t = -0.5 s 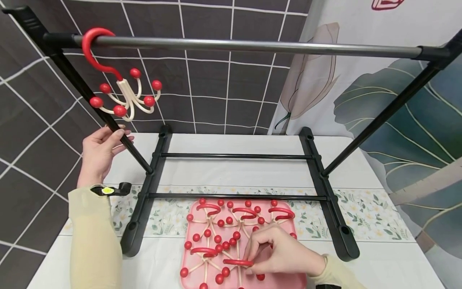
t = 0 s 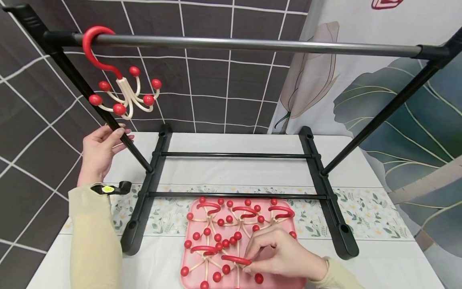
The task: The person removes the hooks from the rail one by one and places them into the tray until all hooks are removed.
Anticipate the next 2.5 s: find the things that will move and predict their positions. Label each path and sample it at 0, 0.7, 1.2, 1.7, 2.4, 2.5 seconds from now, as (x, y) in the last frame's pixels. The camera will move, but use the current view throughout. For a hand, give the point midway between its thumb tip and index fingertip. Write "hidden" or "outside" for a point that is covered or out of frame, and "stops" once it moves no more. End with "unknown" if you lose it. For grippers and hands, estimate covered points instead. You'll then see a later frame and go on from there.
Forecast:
right hand: (250, 270) (255, 268) (253, 266) (264, 218) (243, 116) unknown

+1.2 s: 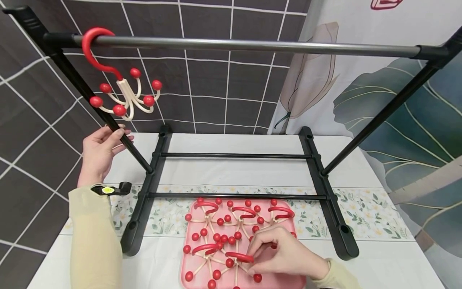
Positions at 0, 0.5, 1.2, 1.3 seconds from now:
right hand: (253, 267) (263, 219) (242, 116) unknown

